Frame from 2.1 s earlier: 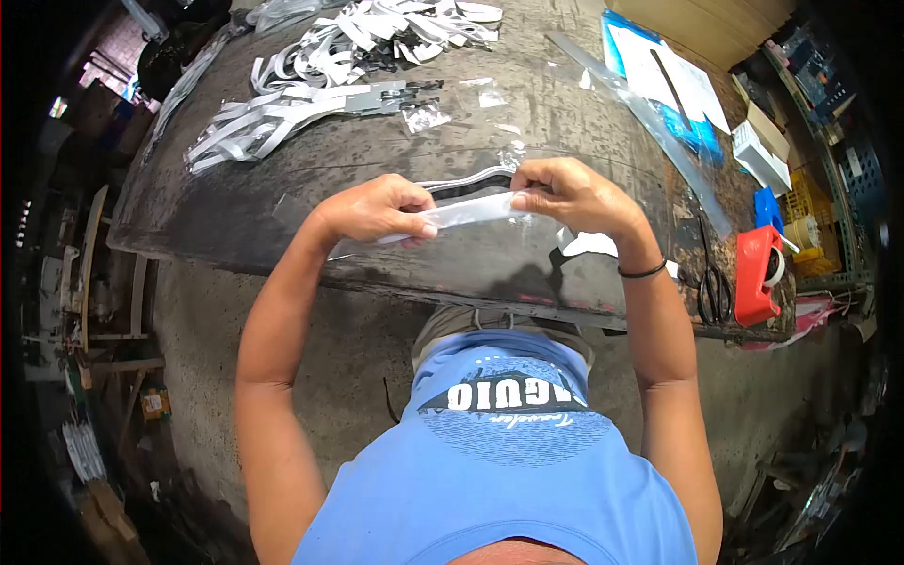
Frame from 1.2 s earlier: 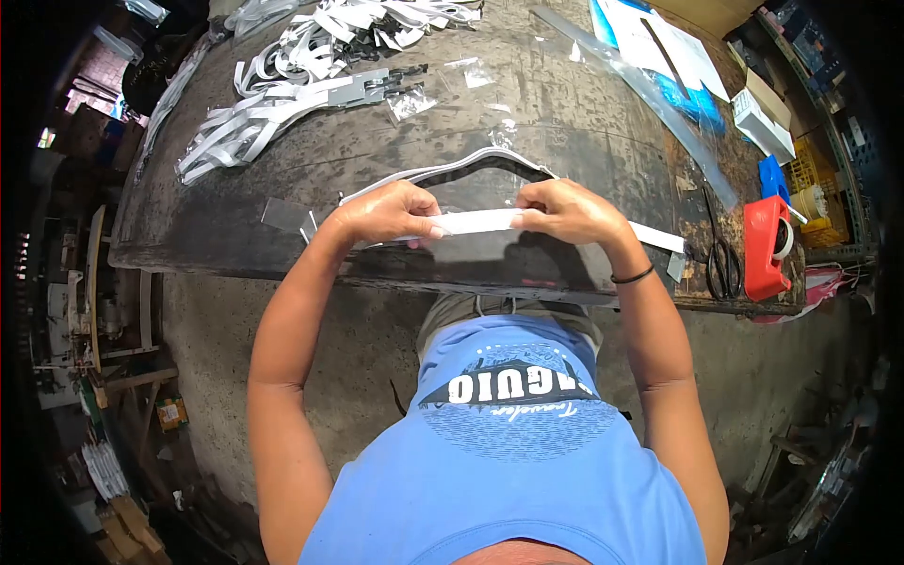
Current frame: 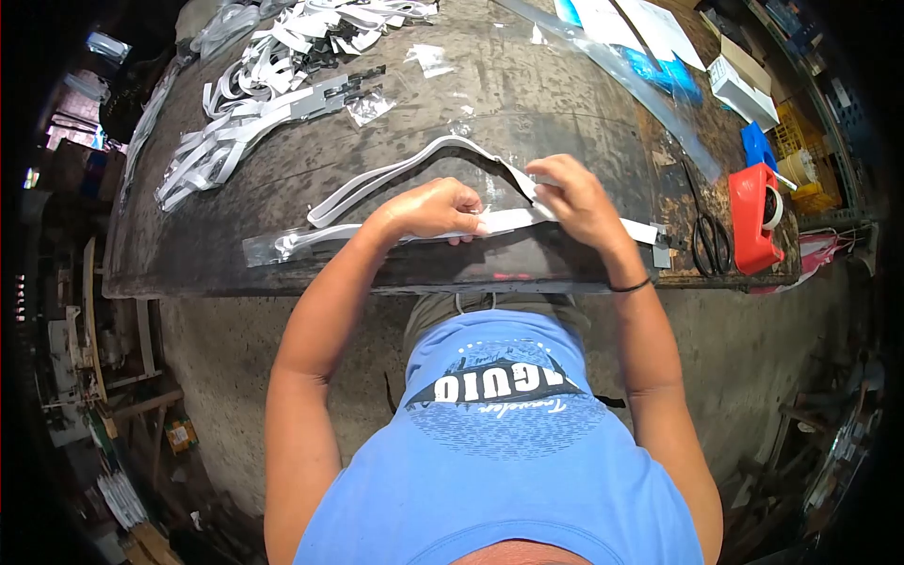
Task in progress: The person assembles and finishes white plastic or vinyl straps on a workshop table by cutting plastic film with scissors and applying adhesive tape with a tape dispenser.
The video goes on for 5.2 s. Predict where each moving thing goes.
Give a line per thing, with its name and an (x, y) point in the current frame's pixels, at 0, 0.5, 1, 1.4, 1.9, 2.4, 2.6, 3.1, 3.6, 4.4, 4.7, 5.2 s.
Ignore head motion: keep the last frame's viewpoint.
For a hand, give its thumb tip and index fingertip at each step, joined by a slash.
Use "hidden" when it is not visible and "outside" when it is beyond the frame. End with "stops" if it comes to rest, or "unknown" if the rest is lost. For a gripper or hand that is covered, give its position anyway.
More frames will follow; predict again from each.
white Y-shaped suspenders: (520, 218) (534, 204) (521, 207) (507, 194) (508, 190) (508, 190) (508, 190) (508, 190) (508, 190) (431, 125) (433, 114) (440, 152)
long clear plastic sleeve: (395, 236) (382, 232) (432, 227) (388, 227) (380, 230) stops
long clear plastic sleeve: (431, 62) (431, 62) (431, 62) (431, 62) (430, 58) (433, 84) (449, 76) (404, 84) (333, 109) (280, 148) (302, 153) (314, 178)
left hand: (485, 232)/(475, 231) (505, 223)/(495, 222) (432, 242)/(418, 220) (305, 247)/(285, 240) (307, 201)/(294, 190) (428, 105)/(420, 67) (443, 92)/(444, 96) (419, 103)/(423, 111) (263, 78)/(279, 79) (236, 146)/(247, 144) (292, 131)/(302, 142) (323, 143)/(324, 153)
right hand: (539, 194)/(533, 173) (547, 214)/(550, 199) (538, 211)/(547, 200) (540, 199)/(549, 190) (457, 118)/(482, 104) (445, 92)/(450, 88) (452, 68)/(451, 50) (405, 76)/(407, 69) (411, 73)/(407, 71) (331, 126)/(299, 112) (351, 115)/(312, 104) (349, 137)/(335, 113)

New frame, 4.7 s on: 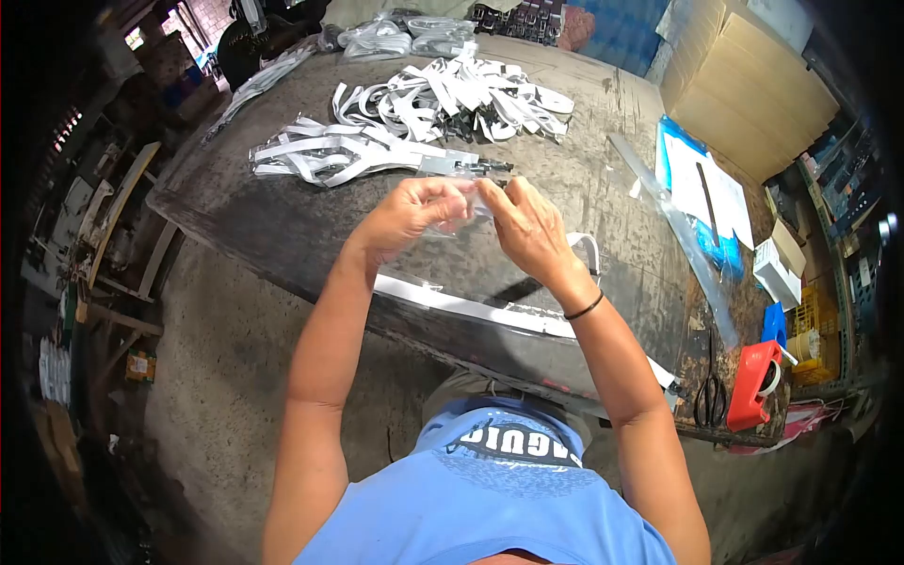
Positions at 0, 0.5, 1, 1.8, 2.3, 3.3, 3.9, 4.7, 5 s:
white Y-shaped suspenders: (585, 254) (585, 286) (612, 336) (618, 339) (616, 336) (616, 334) (625, 298) (611, 281) (609, 289)
long clear plastic sleeve: (452, 219) (457, 246) (471, 237) (503, 240) (490, 241) (491, 246) (540, 114) (566, 152) (568, 170)
left hand: (465, 202)/(465, 213) (488, 228)/(480, 233) (497, 225)/(489, 224) (517, 239)/(506, 240) (505, 239)/(504, 241) (545, 264)/(532, 256) (444, 64)/(438, 50) (577, 146)/(582, 152) (585, 171)/(587, 174)
right hand: (504, 211)/(482, 186) (506, 232)/(502, 207) (561, 223)/(558, 204) (548, 230)/(547, 216) (549, 238)/(554, 224) (555, 242)/(566, 235) (647, 193)/(645, 200) (604, 226)/(603, 231) (601, 218)/(596, 227)

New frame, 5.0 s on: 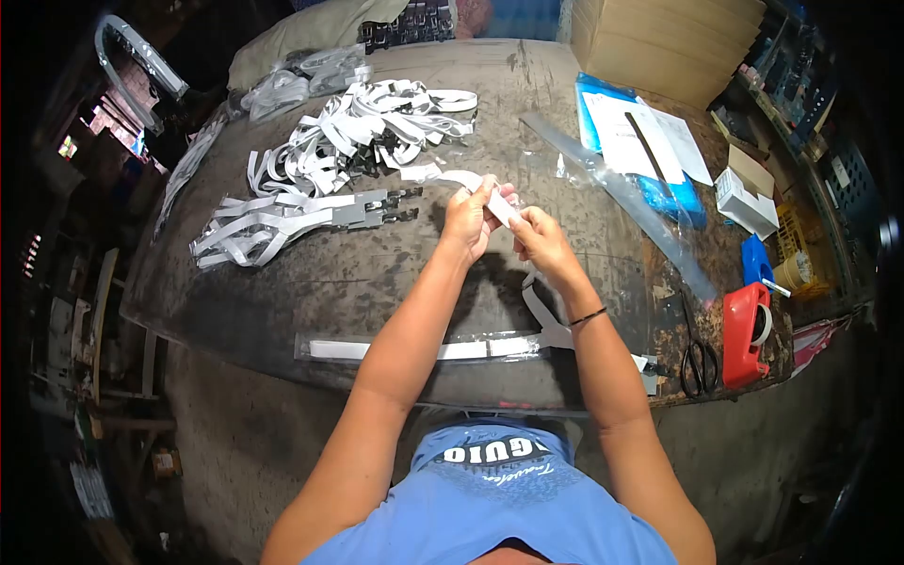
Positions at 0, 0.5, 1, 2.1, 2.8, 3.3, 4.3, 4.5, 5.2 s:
white Y-shaped suspenders: (537, 299) (544, 318) (548, 324) (546, 320) (550, 316) (550, 317) (547, 317) (552, 320) (556, 325)
long clear plastic sleeve: (468, 181) (477, 205) (471, 210) (480, 219) (473, 217) (482, 223) (474, 217) (478, 218) (485, 229)
left hand: (485, 177)/(491, 177) (485, 204)/(488, 202) (495, 224)/(493, 220) (528, 263)/(526, 260) (499, 233)/(507, 237) (530, 266)/(524, 256) (524, 259)/(526, 263) (529, 265)/(530, 265) (535, 267)/(545, 259)
right hand: (514, 222)/(514, 232) (519, 261)/(519, 265) (520, 264)/(522, 271) (537, 280)/(544, 259) (537, 272)/(539, 275) (542, 284)/(547, 259) (539, 285)/(546, 279) (539, 275)/(546, 276) (564, 317)/(570, 317)

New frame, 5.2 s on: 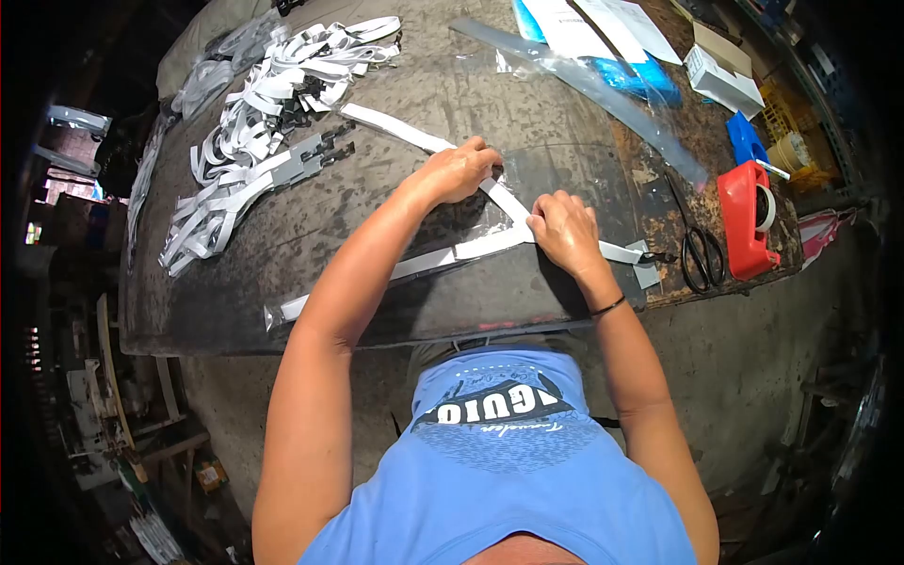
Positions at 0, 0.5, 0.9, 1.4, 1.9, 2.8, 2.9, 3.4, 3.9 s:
short clear plastic sleeve: (500, 64) (500, 64) (500, 64) (500, 64) (500, 64) (497, 53) (516, 61) (533, 76) (544, 59)
left hand: (489, 169)/(499, 160) (500, 187)/(504, 182) (509, 215)/(516, 199) (540, 281)/(539, 276) stops
right hand: (533, 219)/(541, 217) (532, 208)/(537, 206) (622, 197)/(622, 189) (657, 144)/(658, 144) (633, 158)/(639, 149) (517, 50)/(522, 52) (536, 34)/(541, 38) (541, 56)/(550, 41) (547, 38)/(560, 39)

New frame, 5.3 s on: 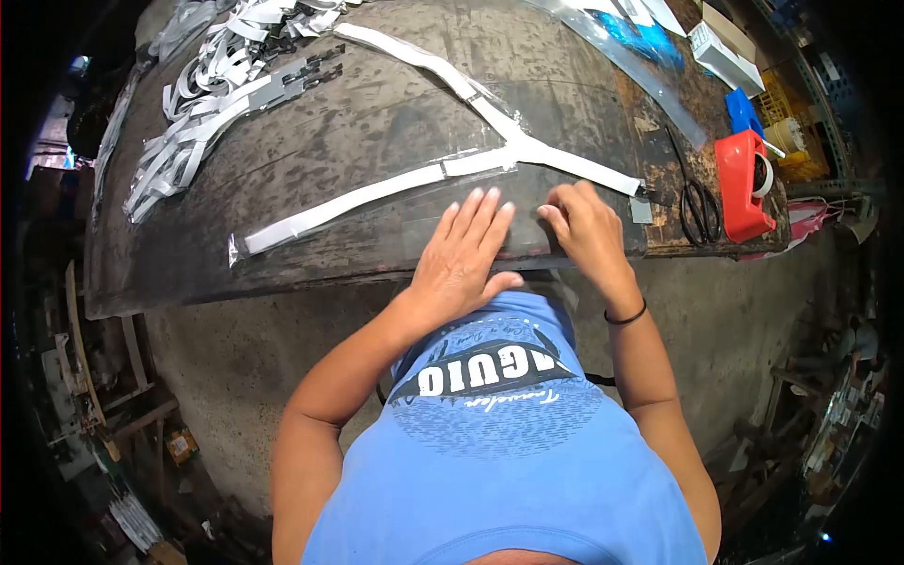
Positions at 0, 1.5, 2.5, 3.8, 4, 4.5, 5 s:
short clear plastic sleeve: (520, 226) (503, 243) (470, 228) (644, 213) (652, 243) (657, 284) (602, 289)
left hand: (506, 273)/(506, 210) (441, 243)/(430, 243) (507, 289)/(515, 225) (621, 286)/(621, 155) (637, 275)/(633, 140) (611, 296)/(609, 295) (588, 287)/(585, 276)
right hand: (545, 220)/(553, 207) (570, 232)/(576, 216) (547, 271)/(555, 211) (666, 253)/(670, 245) (677, 257)/(679, 248) (699, 262)/(700, 254) (602, 306)/(623, 241)

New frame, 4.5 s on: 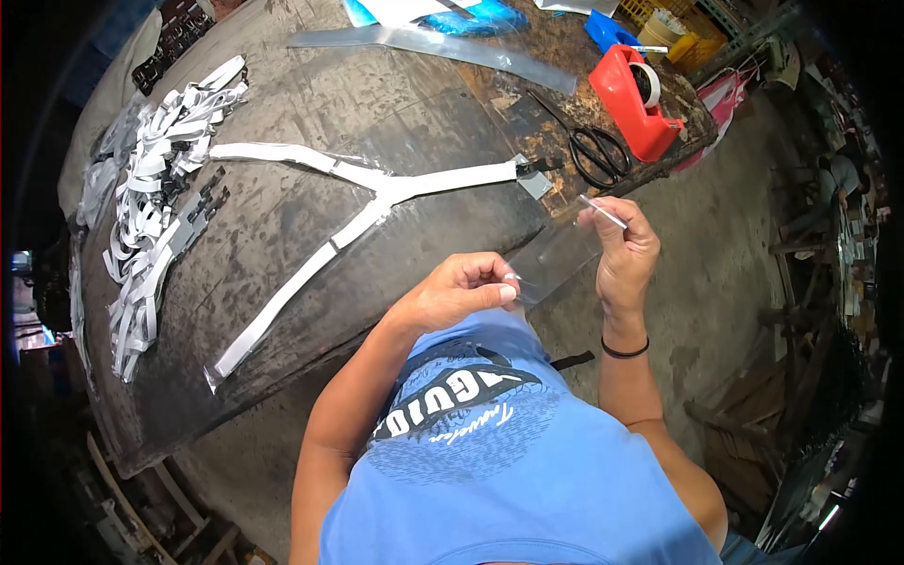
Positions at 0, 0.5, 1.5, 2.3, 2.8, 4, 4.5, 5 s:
white Y-shaped suspenders: (391, 189) (391, 189) (391, 189) (386, 207) (370, 196) (393, 188) (386, 208) (376, 216)
short clear plastic sleeve: (554, 258) (505, 288) (533, 262) (575, 199) (434, 215) (440, 194) (437, 187) (541, 130)
left hand: (512, 293)/(513, 290) (490, 292)/(484, 284) (531, 239)/(523, 231) (460, 131)/(462, 115) (393, 129)/(400, 117) (407, 116)/(417, 97) (413, 113)/(426, 94) (428, 138)/(444, 121)
right hand: (592, 213)/(590, 204) (509, 305)/(499, 236) (534, 242)/(533, 242) (591, 180)/(589, 181) (442, 141)/(440, 146) (431, 135)/(436, 135) (432, 139)/(437, 138) (568, 120)/(576, 120)

